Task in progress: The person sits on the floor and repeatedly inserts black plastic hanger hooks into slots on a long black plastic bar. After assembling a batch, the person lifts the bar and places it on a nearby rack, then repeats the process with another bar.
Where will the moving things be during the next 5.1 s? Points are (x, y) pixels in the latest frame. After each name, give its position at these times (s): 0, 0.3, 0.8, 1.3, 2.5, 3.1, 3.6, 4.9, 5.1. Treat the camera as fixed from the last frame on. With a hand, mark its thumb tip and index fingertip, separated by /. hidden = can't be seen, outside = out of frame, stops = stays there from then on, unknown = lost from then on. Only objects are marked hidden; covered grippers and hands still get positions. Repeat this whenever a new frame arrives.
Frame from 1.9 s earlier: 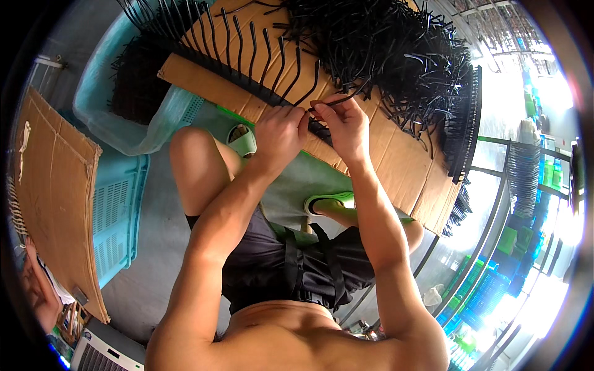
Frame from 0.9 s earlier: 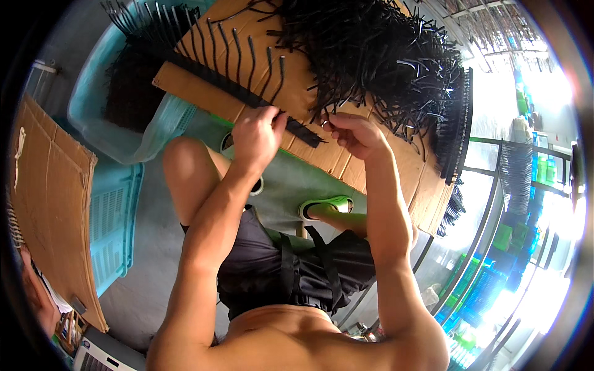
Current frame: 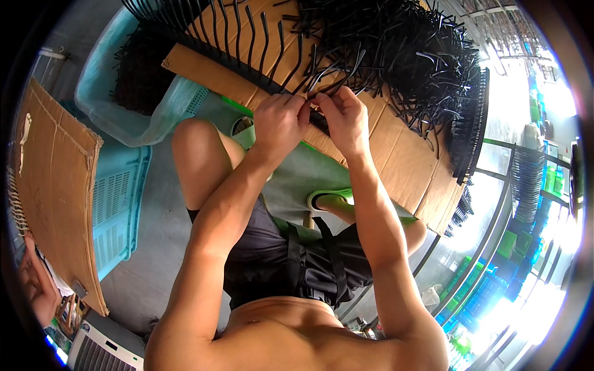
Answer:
long black slotted bar: (239, 68) (235, 66) (233, 65) (234, 63) (220, 58) stops
curved black plastic hook: (325, 76) (324, 82) (321, 84) (322, 83) (304, 67) (303, 68) (302, 68) (297, 63) (296, 63)
curved black plastic hook: (349, 77) (349, 88) (356, 92) (352, 97) (344, 81) (332, 81) (317, 75) (314, 69) (312, 68)
curved black plastic hook: hidden hidden hidden hidden hidden hidden (350, 91) (362, 94) (359, 97)
left hand: (306, 103)/(302, 105) (303, 105)/(297, 105) (315, 113)/(310, 113) (312, 113)/(310, 113) (299, 99)/(292, 102) (298, 100)/(293, 102) (308, 109)/(305, 105) (320, 113)/(313, 114) (318, 113)/(313, 114)
right hand: (319, 97)/(319, 97) (314, 104)/(317, 98) (323, 105)/(328, 103) (319, 107)/(324, 103) (321, 83)/(325, 88) (307, 87)/(316, 90) (327, 93)/(326, 96) (342, 102)/(338, 96) (333, 106)/(332, 101)

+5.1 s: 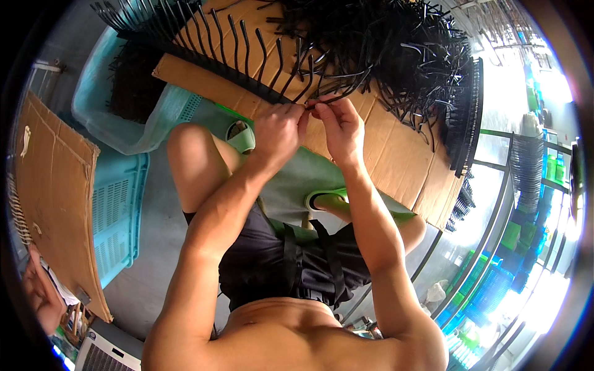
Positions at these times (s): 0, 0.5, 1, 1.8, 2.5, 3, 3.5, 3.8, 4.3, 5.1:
long black slotted bar: (204, 61) (200, 62) (288, 87) (497, 215) (500, 172) (516, 189) (516, 189) (516, 189) (516, 189) hidden
long black slotted bar: hidden hidden hidden hidden hidden (460, 85) (460, 85) (463, 94) (469, 90) (447, 63)
curved black plastic hook: (345, 94) (326, 93) hidden hidden hidden hidden hidden hidden hidden hidden
left hand: (306, 112)/(301, 114) (306, 113)/(301, 112) (404, 208)/(396, 194) (471, 187)/(474, 184) (485, 174)/(486, 166) (310, 167)/(306, 180) (321, 151)/(320, 152) (326, 160)/(326, 163) (324, 172)/(324, 181) (312, 121)/(313, 119)
right hand: (320, 105)/(318, 100) (318, 115)/(317, 104) (338, 110)/(333, 98) (499, 223)/(500, 221) (494, 172)/(493, 173) (476, 148)/(479, 144) (438, 112)/(442, 117) (464, 132)/(460, 132) (468, 119)/(462, 110) (426, 167)/(432, 156)

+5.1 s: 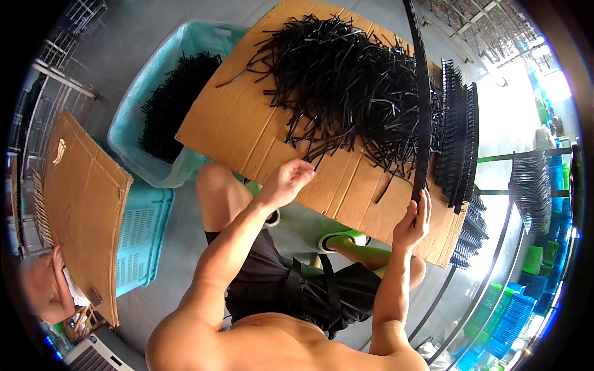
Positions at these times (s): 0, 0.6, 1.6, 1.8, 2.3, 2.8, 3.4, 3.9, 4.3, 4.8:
long black slotted bar: (423, 102) (284, 178) (337, 190) (336, 189) (337, 191) (327, 186) stops
curved black plastic hook: hidden hidden (308, 147) (308, 147) (320, 126) (293, 120) (288, 120) (282, 114) stops
curved black plastic hook: hidden hidden hidden hidden hidden hidden hidden (289, 120) (307, 122) (297, 128)
curved black plastic hook: hidden hidden hidden hidden hidden (308, 132) (302, 138) (292, 136) (312, 141) (304, 142)
left hand: (309, 169)/(310, 167) (208, 137)/(190, 126) (284, 148)/(278, 145) (283, 146)/(276, 144) (281, 141)/(276, 140) (279, 142)/(275, 143) (277, 143)/(274, 144) (277, 142)/(273, 143) (285, 146)/(283, 144) (284, 146)/(283, 142)
right hand: (414, 203)/(419, 193) (378, 234)/(376, 221) (296, 133)/(308, 136) (297, 130)/(305, 133) (311, 119)/(312, 122) (284, 130)/(284, 123) (281, 133)/(278, 128) (279, 135)/(280, 129) (293, 135)/(293, 129) (287, 139)/(288, 136)

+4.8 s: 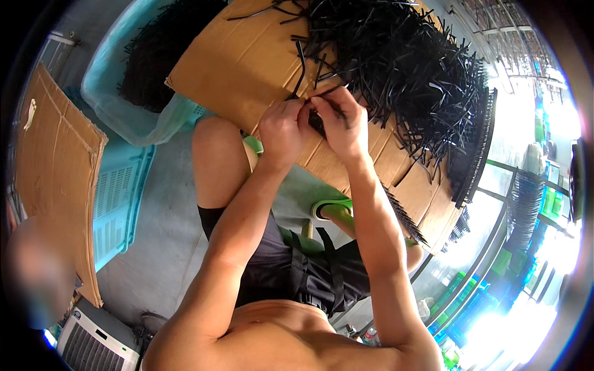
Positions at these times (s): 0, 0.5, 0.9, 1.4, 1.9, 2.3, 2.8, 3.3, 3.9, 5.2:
long black slotted bar: (357, 167) (358, 168) (358, 169) (346, 152) (343, 149) (339, 147) (340, 150) (341, 151) (341, 150) (334, 142)
curved black plastic hook: (303, 69) (301, 69) (301, 68) (267, 50) (275, 48) (274, 47) (275, 45) (272, 45) (269, 45) (252, 38)
curved black plastic hook: (330, 89) (320, 77) (320, 78) (286, 57) (293, 57) (294, 55) (294, 52) (292, 52) (288, 52) (270, 43)
curved black plastic hook: (336, 108) (346, 97) (351, 99) (298, 67) (307, 67) (306, 65) (307, 63) (304, 63) (302, 62) (284, 51)
curved black plastic hook: hidden hidden hidden hidden (333, 76) (333, 68) (333, 81) (324, 85) (317, 79) (299, 65)
curved black plastic hook: hidden hidden hidden hidden hidden hidden (341, 90) (341, 100) (350, 91) (309, 78)
left hand: (305, 106)/(304, 100) (316, 115)/(312, 112) (314, 115)/(312, 113) (294, 100)/(287, 108) (304, 104)/(297, 102) (303, 104)/(297, 103) (302, 103)/(299, 101) (299, 104)/(296, 101) (308, 112)/(306, 109) (306, 109)/(303, 108)
right hand: (315, 100)/(316, 96) (335, 102)/(330, 98) (340, 102)/(335, 102) (329, 83)/(320, 67) (333, 68)/(333, 58) (327, 67)/(338, 69) (323, 88)/(325, 93) (311, 95)/(317, 95) (316, 97)/(323, 97) (320, 98)/(325, 100)

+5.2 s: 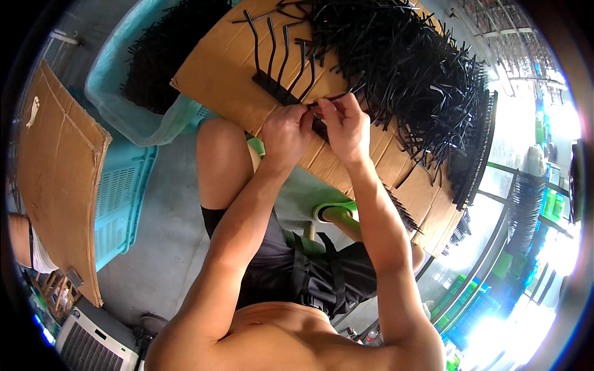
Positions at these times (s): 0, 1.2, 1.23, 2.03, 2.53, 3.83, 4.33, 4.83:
long black slotted bar: (336, 144) (325, 133) (324, 134) (325, 133) (325, 133) (328, 136) stops
curved black plastic hook: (256, 41) (242, 30) (241, 32) (238, 33) stops
curved black plastic hook: (274, 46) (259, 34) (259, 35) (254, 36) stops
curved black plastic hook: (287, 55) (271, 40) (270, 41) (267, 41) (263, 43) stops
curved black plastic hook: (302, 69) (287, 53) (286, 53) (283, 52) (278, 51) stops
curved black plastic hook: (312, 81) (297, 63) (296, 63) (294, 60) (290, 59) stops
bunch of black plastic hooks: hidden (337, 52) (336, 56) (347, 81) (326, 84) (358, 102) (354, 109) (366, 108)
left hand: (309, 111)/(306, 111) (304, 105)/(298, 101) (305, 106)/(299, 101) (306, 105)/(302, 107) (301, 107)/(298, 106) (322, 123)/(319, 120) (319, 123)/(316, 122) (331, 131)/(329, 130)
right hand: (322, 101)/(328, 103) (320, 55)/(337, 50) (321, 59)/(338, 53) (327, 92)/(327, 92) (306, 102)/(316, 98) (335, 112)/(339, 110) (321, 119)/(331, 111) (345, 119)/(347, 117)

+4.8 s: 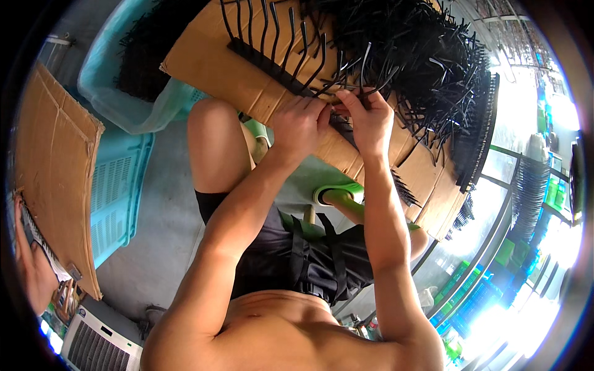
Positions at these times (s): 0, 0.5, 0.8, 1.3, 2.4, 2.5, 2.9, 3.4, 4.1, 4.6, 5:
long black slotted bar: (327, 111) (325, 112) (324, 112) (317, 104) (316, 103) (311, 98) (308, 99) (305, 104) stops
curved black plastic hook: (225, 15) (220, 17) (221, 15) (208, 11) (207, 9) (194, 3) (187, 5) (189, 2) (185, 4) (186, 3) hidden
bunch of black plastic hooks: (362, 82) (357, 84) (355, 84) (347, 92) (337, 83) (342, 91) (338, 92) (344, 91) (332, 90) (344, 89) (336, 81)
left hand: (326, 108)/(324, 106) (322, 109)/(318, 110) (322, 108)/(321, 108) (313, 97)/(306, 97) (315, 98)/(311, 96) (304, 90)/(300, 88) (313, 94)/(305, 89) (309, 99)/(303, 97) (301, 95)/(295, 94) stops
right hand: (340, 94)/(342, 92) (335, 91)/(337, 90) (330, 91)/(339, 93) (373, 83)/(361, 80) (333, 97)/(334, 83) (359, 89)/(356, 71) (357, 98)/(345, 81) (364, 90)/(357, 84) (345, 94)/(342, 90) (351, 76)/(355, 74) (321, 85)/(320, 80)

